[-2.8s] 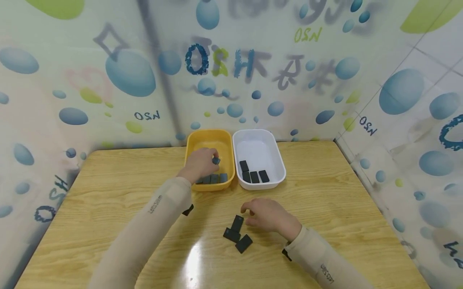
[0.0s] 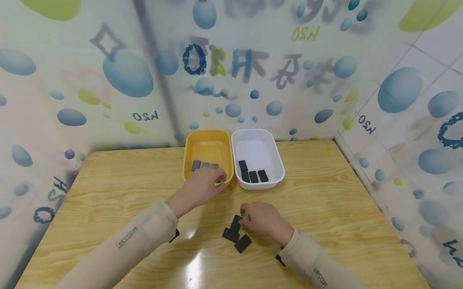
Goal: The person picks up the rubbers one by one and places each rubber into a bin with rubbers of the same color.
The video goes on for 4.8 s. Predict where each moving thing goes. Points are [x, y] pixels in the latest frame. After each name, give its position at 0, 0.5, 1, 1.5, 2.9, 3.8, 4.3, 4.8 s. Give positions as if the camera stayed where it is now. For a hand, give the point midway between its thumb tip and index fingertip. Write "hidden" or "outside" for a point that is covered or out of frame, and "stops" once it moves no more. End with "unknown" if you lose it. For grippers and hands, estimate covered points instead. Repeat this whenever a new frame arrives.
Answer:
black rubber: [236, 223] [236, 223] [236, 219] [234, 220] [231, 217] [238, 211] [246, 205] [251, 201]
left hand: [221, 184] [217, 205] [214, 212] [213, 215] [213, 217] stops
right hand: [237, 220] [234, 220] [231, 221] [228, 220] [227, 220] [233, 215] [241, 208] [246, 204]

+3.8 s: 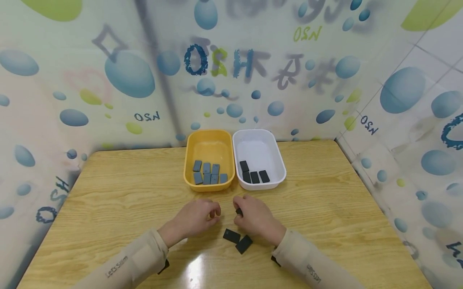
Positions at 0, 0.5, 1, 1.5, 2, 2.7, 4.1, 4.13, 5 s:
black rubber: [239, 212] [247, 206] [252, 202] [256, 192] [260, 180] [254, 164] stops
right hand: [234, 216] [242, 209] [247, 204] [251, 193] [255, 181] [249, 164] [246, 163] [246, 163] [249, 160]

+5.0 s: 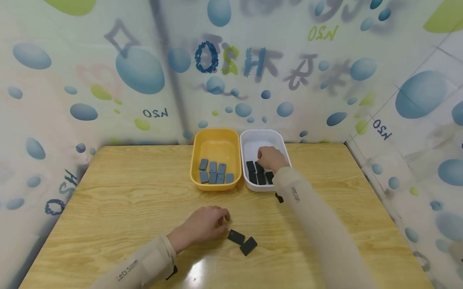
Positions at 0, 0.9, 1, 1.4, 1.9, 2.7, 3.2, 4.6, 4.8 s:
left hand: [224, 225] [224, 222] [223, 222] [219, 218] [213, 216] stops
right hand: [256, 160] [257, 173] [256, 177] [246, 202] [233, 227] [226, 238] [226, 240] [228, 234] [230, 232]

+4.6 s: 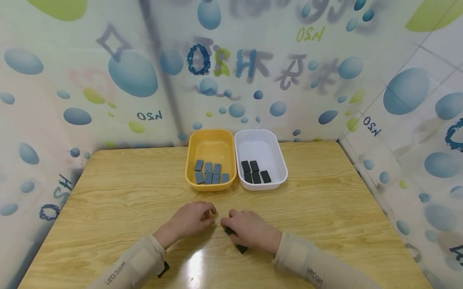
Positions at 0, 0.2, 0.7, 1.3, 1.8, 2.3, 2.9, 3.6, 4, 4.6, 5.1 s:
black rubber: [230, 231] [232, 228] [237, 220] [245, 208] [251, 202] [255, 195] [260, 180] [262, 160] [261, 158] [260, 163] [261, 165]
right hand: [224, 233] [227, 231] [230, 222] [237, 210] [242, 204] [247, 196] [252, 181] [258, 161] stops

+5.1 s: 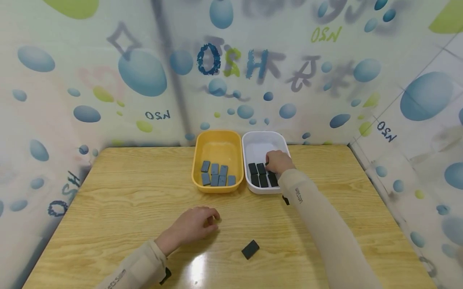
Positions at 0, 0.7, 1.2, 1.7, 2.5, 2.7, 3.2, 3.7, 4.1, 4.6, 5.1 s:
black rubber: [250, 250] [250, 250] [250, 250] [250, 250] [250, 250] [250, 250] [249, 250] [249, 250] [250, 242] [251, 230] [252, 223]
left hand: [215, 224] [216, 223] [215, 223] [210, 213] [210, 214] [210, 215] [211, 215] [211, 216] [212, 217] stops
right hand: [264, 166] [262, 160] [254, 171] [244, 195] [241, 245] [242, 250] [244, 252] [245, 253] [245, 244] [247, 231] [246, 225]

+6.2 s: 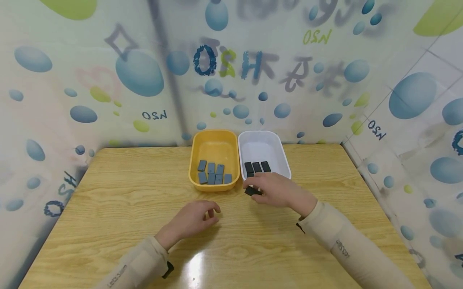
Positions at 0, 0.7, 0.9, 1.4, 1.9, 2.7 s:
black rubber: [252, 191] [252, 174] [253, 168] [251, 159] [249, 154] [244, 154]
left hand: [214, 217] [219, 214] [222, 213] [228, 214] [232, 215] [232, 219]
right hand: [243, 194] [244, 176] [245, 170] [245, 160] [245, 156] [241, 155]

